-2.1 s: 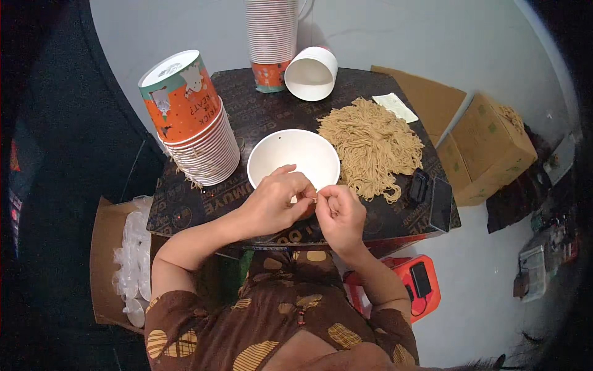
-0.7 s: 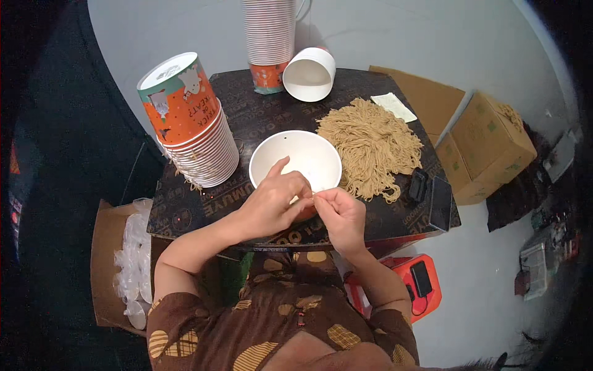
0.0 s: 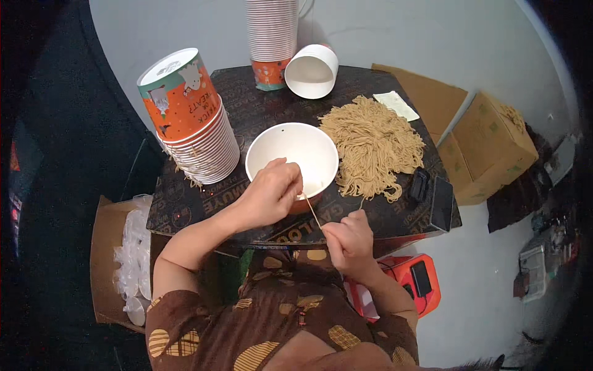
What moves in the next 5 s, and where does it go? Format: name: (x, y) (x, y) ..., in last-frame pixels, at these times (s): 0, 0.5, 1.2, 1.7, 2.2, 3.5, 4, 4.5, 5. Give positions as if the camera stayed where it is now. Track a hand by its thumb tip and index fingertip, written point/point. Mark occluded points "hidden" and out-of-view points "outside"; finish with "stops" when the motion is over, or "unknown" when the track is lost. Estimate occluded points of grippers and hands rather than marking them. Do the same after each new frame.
orange paper bucket with white interior: (292, 163) (297, 164) (287, 177) (286, 162) (286, 164) (287, 166) (279, 174) stops
piece of tan twine: (316, 218) (329, 221) (349, 221) (343, 205) (309, 196) (305, 185) (305, 178) stops
left hand: (297, 187)/(293, 188) (278, 195)/(284, 182) (231, 174)/(250, 164) (294, 201)/(286, 199) (291, 217)/(308, 205) (255, 197)/(254, 178) (271, 209)/(267, 202) (262, 189)/(256, 189) (272, 185)/(271, 183)
right hand: (328, 230)/(325, 230) (341, 250)/(342, 248) (399, 244)/(378, 250) (347, 285)/(345, 250) (324, 242)/(318, 199) (318, 235)/(317, 230) (327, 221)/(330, 219) (314, 212)/(315, 212) (309, 208)/(311, 207)

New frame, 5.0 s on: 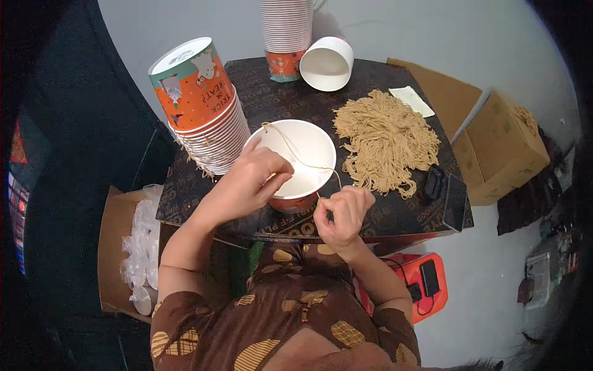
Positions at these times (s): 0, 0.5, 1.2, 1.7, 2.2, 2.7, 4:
left hand: (287, 177)/(285, 175) (304, 188)/(312, 186) (296, 181)/(310, 176) (295, 181)/(306, 178) (300, 184)/(309, 179) (300, 185)/(308, 180) (302, 192)/(310, 189)

